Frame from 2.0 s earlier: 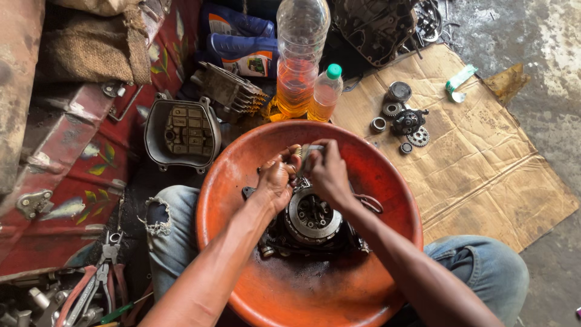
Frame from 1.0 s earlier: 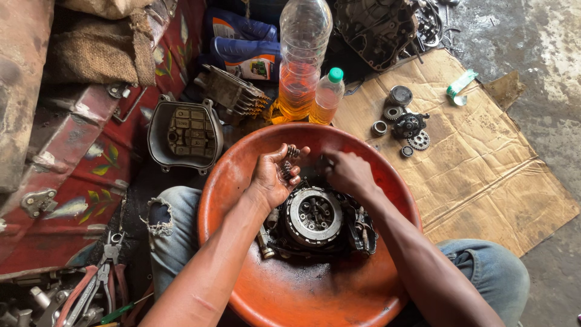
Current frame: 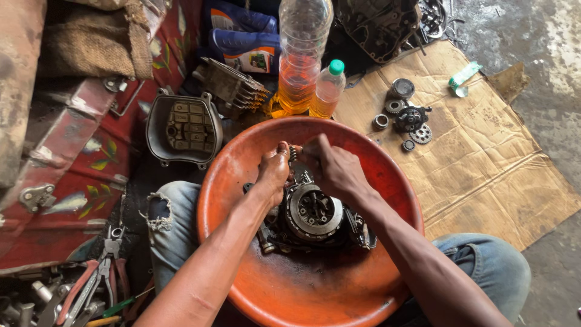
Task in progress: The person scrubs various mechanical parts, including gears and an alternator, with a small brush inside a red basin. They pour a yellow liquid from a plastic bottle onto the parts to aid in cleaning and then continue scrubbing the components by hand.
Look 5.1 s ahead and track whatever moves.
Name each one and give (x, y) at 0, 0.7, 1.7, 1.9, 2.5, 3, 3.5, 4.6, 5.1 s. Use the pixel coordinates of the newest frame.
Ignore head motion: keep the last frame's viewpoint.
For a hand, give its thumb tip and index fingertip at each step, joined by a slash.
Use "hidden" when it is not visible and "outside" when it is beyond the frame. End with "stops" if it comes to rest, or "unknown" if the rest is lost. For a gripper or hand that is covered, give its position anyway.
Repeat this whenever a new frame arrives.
small scrubbing brush: (309, 152) (302, 163) (328, 136) (304, 154) (297, 176) (301, 167) (299, 158) (320, 167) (320, 170)
left hand: (284, 142)/(300, 153) (281, 144)/(297, 151) (290, 141)/(306, 149) (285, 142)/(302, 150) (281, 141)/(297, 150) (284, 144)/(300, 151) (283, 146)/(299, 153) (291, 173)/(291, 169) (282, 238)/(261, 225)
right hand: (302, 156)/(309, 146) (297, 164)/(305, 156) (321, 143)/(328, 135) (302, 161)/(309, 154) (292, 183)/(303, 166) (296, 176)/(304, 165) (295, 168)/(303, 156) (319, 175)/(318, 161) (317, 174)/(319, 162)

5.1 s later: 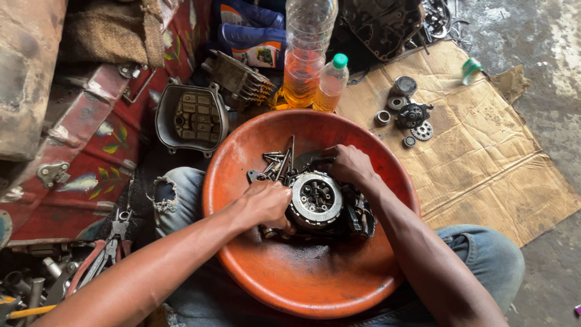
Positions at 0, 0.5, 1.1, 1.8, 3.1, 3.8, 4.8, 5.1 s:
small scrubbing brush: (321, 163) (323, 163) (323, 158) (313, 143) (309, 147) (318, 156) (315, 142) (311, 148)
left hand: (284, 227)/(264, 214) (276, 184)/(273, 182) (272, 166)/(264, 165) (301, 145)/(303, 147) (296, 148)/(298, 144) (299, 146)/(301, 147) (299, 156)/(301, 148) (295, 155)/(296, 145)
right hand: (318, 167)/(321, 156) (321, 169)/(327, 158) (325, 162)/(325, 155) (312, 145)/(321, 144) (308, 149)/(317, 147) (320, 151)/(328, 149) (313, 142)/(318, 146) (309, 148)/(314, 148)

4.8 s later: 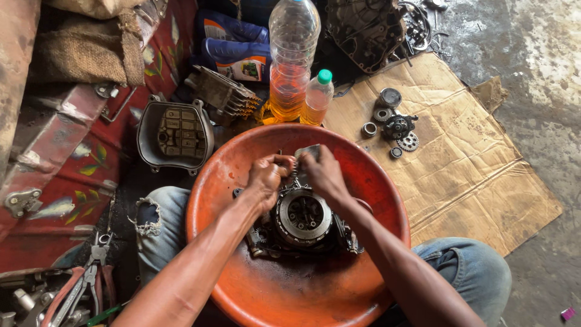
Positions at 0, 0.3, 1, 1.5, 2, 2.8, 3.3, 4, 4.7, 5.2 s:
small scrubbing brush: (307, 153) (302, 159) (313, 195) (336, 155) (329, 173) (342, 166) (322, 151) (314, 154) (319, 154) (321, 151)
bunch of small metal coil springs: (293, 168) (284, 170) (279, 162) (279, 169) (279, 167) (281, 163) (288, 171) (291, 173) (304, 166) (308, 164)
round silver clutch assembly: (303, 215) (303, 215) (298, 231) (299, 217) stops
left hand: (291, 167)/(293, 159) (286, 166)/(288, 155) (280, 148)/(281, 148) (287, 157)/(287, 156) (309, 172)/(310, 175) (290, 155)/(300, 148) (300, 156)/(306, 161) (303, 158)/(309, 164) (301, 158)/(311, 163) (301, 152)/(305, 164)
right hand: (305, 153)/(310, 156) (300, 159)/(305, 159) (314, 201)/(314, 199) (333, 160)/(333, 161) (328, 176)/(338, 173) (339, 174)/(341, 167) (316, 154)/(325, 152) (311, 161)/(317, 156) (315, 157)/(321, 156) (316, 155)/(320, 154)

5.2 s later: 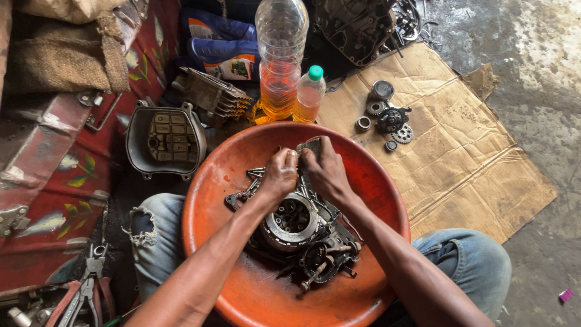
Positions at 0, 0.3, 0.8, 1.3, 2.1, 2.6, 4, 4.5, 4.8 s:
small scrubbing brush: (310, 148) (309, 149) (313, 144) (307, 152) (308, 146) (314, 148) (306, 147) (303, 149) (315, 138)
bunch of small metal coil springs: (298, 162) (296, 162) (296, 162) (291, 163) (288, 161) (284, 163) (284, 156) (284, 161) (289, 161)
left hand: (290, 150)/(295, 163) (291, 149)/(295, 161) (292, 149)/(301, 159) (290, 148)/(302, 156) (284, 147)/(294, 149) stops
right hand: (305, 152)/(309, 151) (303, 154)/(310, 151) (311, 147)/(316, 144) (301, 156)/(306, 154) (304, 146)/(309, 145) (306, 153)/(313, 152) (298, 149)/(305, 145) (295, 151)/(301, 147) (307, 138)/(312, 137)

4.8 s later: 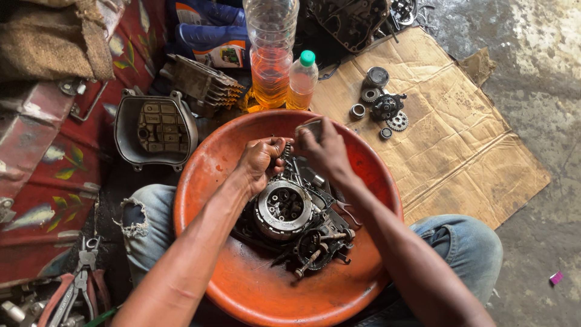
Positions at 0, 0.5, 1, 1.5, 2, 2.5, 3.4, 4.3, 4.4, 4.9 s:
small scrubbing brush: (310, 129) (307, 168) (304, 175) stops
bunch of small metal coil springs: (284, 153) (261, 149) (254, 154) (263, 153) (274, 160) (276, 159) stops
small green-capped plastic bottle of yellow liquid: (301, 81) (301, 81) (301, 81) (322, 87) (340, 112) (327, 124) (323, 121) (326, 120) (328, 116) (334, 114)
left hand: (282, 140)/(287, 141) (261, 133)/(272, 131) (254, 134)/(259, 136) (265, 136)/(275, 134) (278, 145)/(283, 141) (278, 138)/(283, 143) (272, 133)/(278, 147) (278, 141)/(286, 136) (277, 139)/(286, 134) (276, 140)/(281, 133)
right hand: (301, 130)/(306, 129) (316, 166)/(312, 156) (329, 79)/(313, 94) (320, 99)/(337, 79) (320, 129)/(336, 95) (301, 139)/(321, 114) (293, 137)/(315, 111) (299, 135)/(322, 108) (300, 134)/(322, 108) (306, 131)/(324, 106)

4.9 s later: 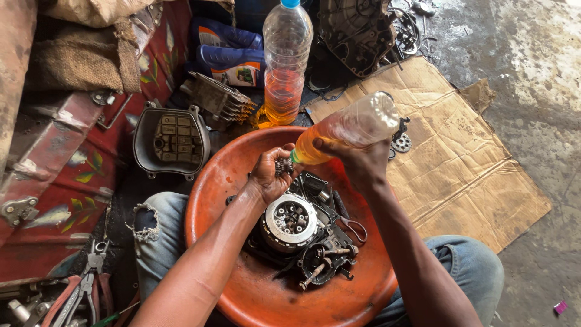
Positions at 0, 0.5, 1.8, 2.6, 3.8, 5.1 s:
bunch of small metal coil springs: (283, 167) (287, 172) (288, 172) (288, 174) (281, 151) (372, 146)
small green-capped plastic bottle of yellow liquid: (346, 130) (346, 132) (342, 132) (339, 135) (318, 110) (318, 110)
left hand: (287, 152)/(292, 146) (292, 156)/(296, 158) (290, 152)/(297, 156) (287, 148)/(294, 154) (290, 154)/(289, 146) (386, 137)/(384, 138)
right hand: (318, 145)/(336, 122) (319, 146)/(337, 126) (318, 142)/(332, 126) (313, 145)/(327, 126) (352, 107)/(335, 117) (413, 131)/(414, 134)

